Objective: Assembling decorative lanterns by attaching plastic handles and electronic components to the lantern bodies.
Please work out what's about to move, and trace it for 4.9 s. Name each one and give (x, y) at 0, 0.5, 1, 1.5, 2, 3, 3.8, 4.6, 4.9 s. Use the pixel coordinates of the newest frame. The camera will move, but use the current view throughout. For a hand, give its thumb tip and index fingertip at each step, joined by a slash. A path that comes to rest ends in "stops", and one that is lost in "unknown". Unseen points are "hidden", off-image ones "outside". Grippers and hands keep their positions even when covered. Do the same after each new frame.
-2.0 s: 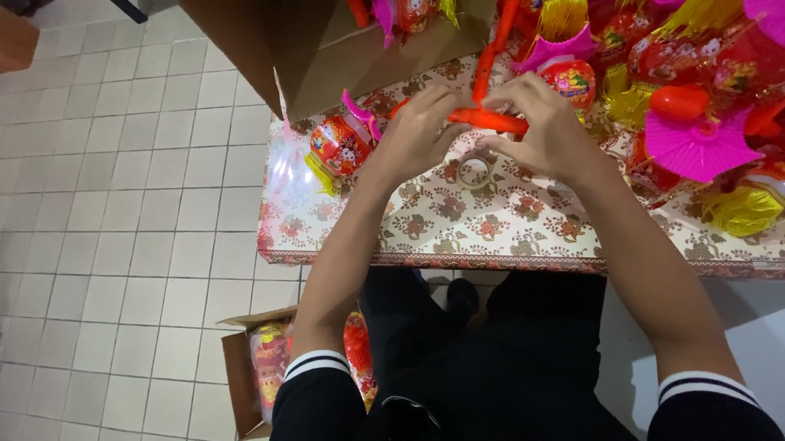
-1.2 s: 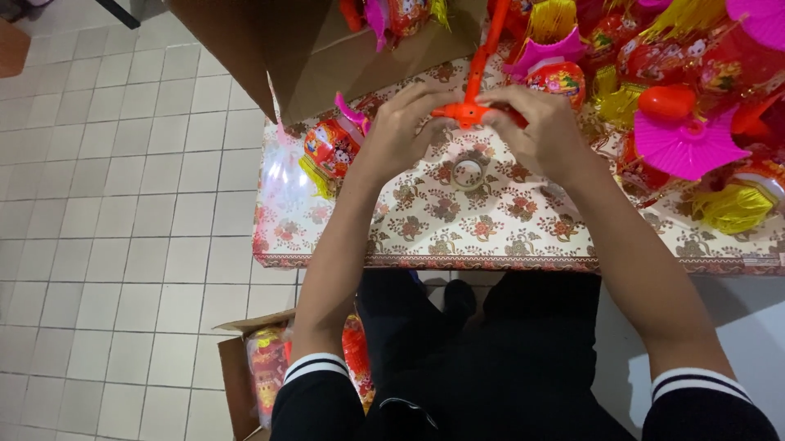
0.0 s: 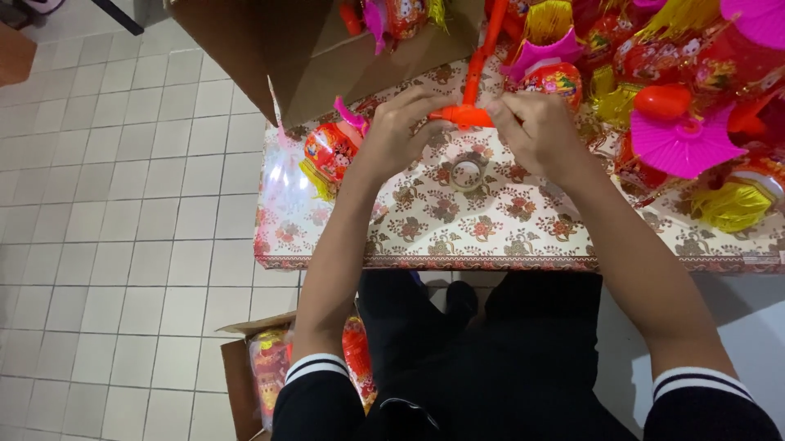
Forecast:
red lantern with pink roof and yellow tassel: (332, 151) (332, 151) (332, 151) (381, 136) (412, 93) (407, 77) (359, 91) (353, 100) (353, 100)
orange-red plastic lantern handle: (476, 116) (478, 118) (476, 128) (493, 78) (524, 70) (512, 73) (478, 120) stops
left hand: (453, 124)/(457, 102) (454, 124)/(456, 105) (454, 124)/(459, 109) (386, 64)/(369, 43) (424, 113)/(391, 73) (397, 87)/(390, 54) (359, 92)/(354, 98) (459, 134)/(459, 120) (460, 126)/(460, 110)
right hand: (490, 108)/(499, 135) (493, 105)/(501, 129) (480, 120)/(494, 151) (506, 83)/(494, 80) (534, 65)/(505, 64) (511, 87)/(498, 98) (477, 116)/(476, 121) (472, 127)/(479, 118) (468, 131)/(472, 100)

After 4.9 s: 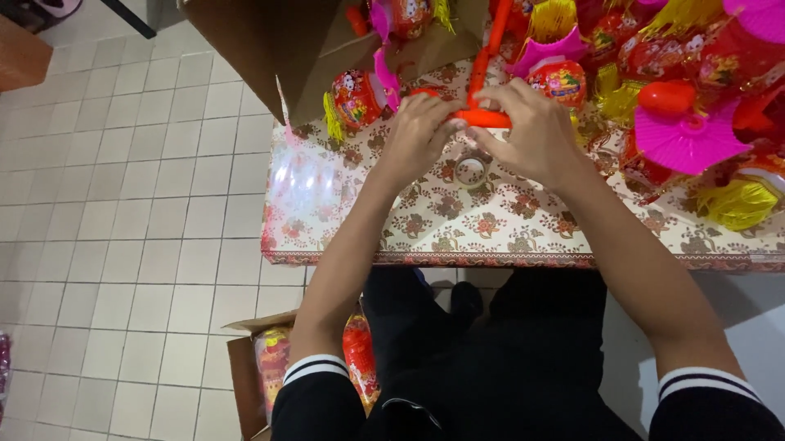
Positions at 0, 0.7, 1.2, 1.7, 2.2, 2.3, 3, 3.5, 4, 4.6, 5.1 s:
orange-red plastic lantern handle: (478, 118) (472, 118) (471, 118) (472, 121) (472, 122) (469, 117) (465, 115) (475, 118) (452, 97) (453, 96) (458, 111)
blue and white battery: hidden hidden hidden hidden hidden hidden (471, 109) (490, 102) (500, 110) (475, 167) (472, 167)
left hand: (463, 124)/(464, 108) (465, 123)/(463, 109) (465, 124)/(465, 110) (465, 129)/(466, 113) (467, 126)/(466, 110) (462, 124)/(461, 107) (454, 109)/(459, 109) (487, 147)/(474, 130) (459, 120)/(449, 115) (452, 117)/(450, 103) (432, 119)/(458, 88)
right hand: (471, 129)/(475, 99) (478, 120)/(478, 115) (477, 127)/(474, 116) (472, 140)/(471, 116) (470, 142)/(474, 113) (471, 137)/(468, 115) (475, 128)/(475, 99) (470, 118)/(482, 94) (518, 80)/(511, 95) (471, 188)/(462, 175) (488, 107)/(464, 104)

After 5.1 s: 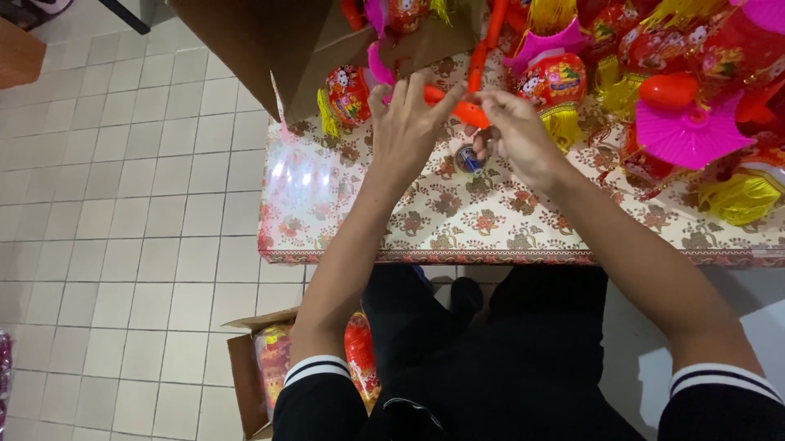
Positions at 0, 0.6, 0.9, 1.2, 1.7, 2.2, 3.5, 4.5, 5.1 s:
orange-red plastic lantern handle: (457, 107) (443, 72) (417, 71) (417, 76) (449, 87) (479, 105) (489, 93) (479, 112) (477, 105)
blue and white battery: hidden (503, 84) (485, 127) (474, 153) (464, 162) stops
left hand: (430, 114)/(457, 83) (423, 93)/(428, 60) (434, 89)/(426, 83) (435, 89)/(433, 79) (459, 110)/(449, 102) (483, 128)/(472, 88) (452, 113)/(449, 87) (447, 117)/(455, 99) (453, 111)/(454, 94)
right hand: (487, 102)/(463, 99) (521, 69)/(517, 74) (485, 121)/(487, 127) (491, 149)/(479, 150) (477, 146)/(477, 123) (482, 105)/(485, 90) (497, 100)/(496, 70) (495, 105)/(492, 112) (485, 111)/(494, 93)

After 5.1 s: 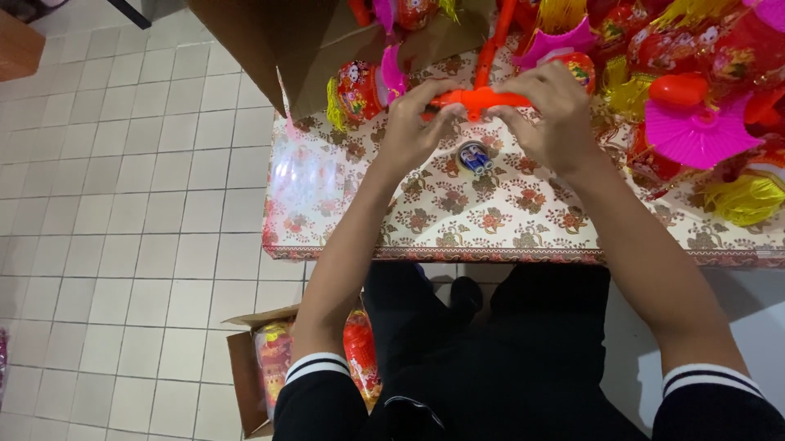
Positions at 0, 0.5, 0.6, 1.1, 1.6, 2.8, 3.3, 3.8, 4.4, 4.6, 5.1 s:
red lantern with pink roof and yellow tassel: (361, 89) (361, 89) (361, 89) (361, 89) (361, 89) (361, 89) (361, 89) (378, 90) (424, 82) (438, 93) (445, 92)
orange-red plastic lantern handle: (486, 99) (494, 100) (494, 98) (490, 86) (487, 82) (481, 105) (476, 108) (501, 77) (514, 78) (519, 73) (499, 89)
left hand: (462, 104)/(463, 88) (457, 109)/(463, 85) (459, 106)/(460, 84) (452, 99)/(450, 77) (446, 95)/(444, 74) (453, 106)/(455, 91) (449, 98)/(445, 79) (385, 117)/(376, 47) (410, 74)/(416, 82) (417, 79)/(432, 85) (409, 87)/(411, 80)
right hand: (493, 106)/(502, 87) (509, 104)/(510, 80) (511, 98)/(514, 75) (521, 81)/(521, 74) (515, 82)/(514, 70) (488, 108)/(486, 96) (493, 101)/(486, 127) (517, 70)/(482, 84) (514, 78)/(486, 77) (524, 71)/(504, 92) (499, 92)/(498, 60)

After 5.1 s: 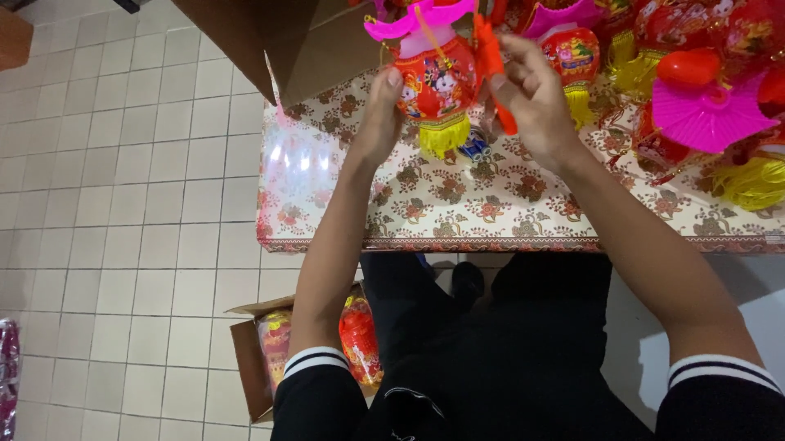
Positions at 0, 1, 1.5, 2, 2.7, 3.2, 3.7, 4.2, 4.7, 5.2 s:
red lantern with pink roof and yellow tassel: (437, 78) (434, 60) (420, 49) (410, 56) (416, 55) (395, 50) (424, 60) (397, 48) (415, 56) (411, 51)
orange-red plastic lantern handle: (494, 74) hidden hidden hidden hidden hidden hidden (438, 104) (433, 118) (424, 113)
left hand: (398, 75)/(403, 64) (408, 78)/(420, 54) (407, 69)/(395, 38) (390, 72)/(384, 56) (404, 77)/(407, 35) (380, 67)/(392, 40) (407, 82)/(427, 61) (369, 70)/(385, 35) (373, 63)/(403, 40) (370, 64)/(402, 44)
right hand: (494, 76)/(493, 42) (480, 96)/(486, 88) (482, 96)/(494, 79) (461, 119)/(462, 113) (452, 125)/(475, 95) (453, 130)/(460, 133) (445, 127)/(467, 108) (464, 110)/(470, 123) (461, 110)/(486, 64) (493, 93)/(484, 112)

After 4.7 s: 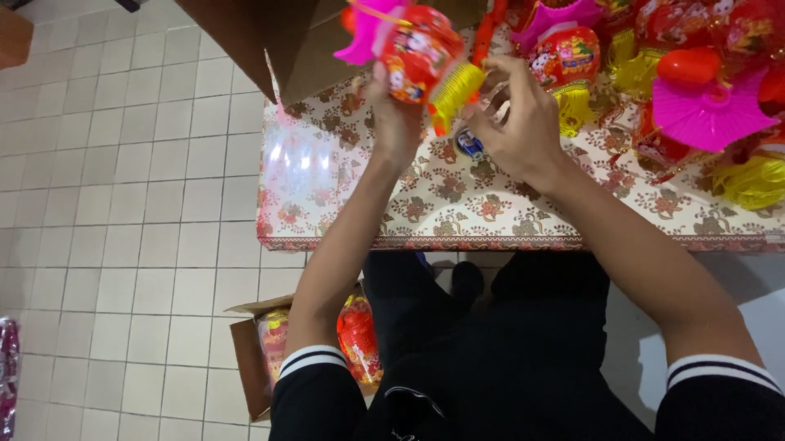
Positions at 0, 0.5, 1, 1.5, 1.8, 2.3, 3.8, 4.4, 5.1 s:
red lantern with pink roof and yellow tassel: (418, 54) (414, 49) (435, 63) (421, 61) (459, 72) (442, 60) (475, 98) (445, 78) (476, 119)
orange-red plastic lantern handle: (435, 116) (427, 111) (440, 125) (426, 117) (423, 117) (418, 116) hidden (430, 131) (435, 146)
left hand: (376, 61)/(405, 38) (373, 62)/(405, 42) (392, 71)/(425, 54) (395, 73)/(408, 44) (452, 95)/(434, 66) (415, 92)/(421, 60) (454, 103)/(461, 87) (416, 78)/(429, 47) (452, 108)/(462, 99)
right hand: (464, 109)/(489, 63) (496, 91)/(486, 111) (480, 95)/(493, 87) (531, 80)/(523, 82) (503, 78)/(509, 76) (506, 109)/(496, 127) (524, 65)/(508, 56) (493, 83)/(495, 78) (503, 70)/(500, 55)

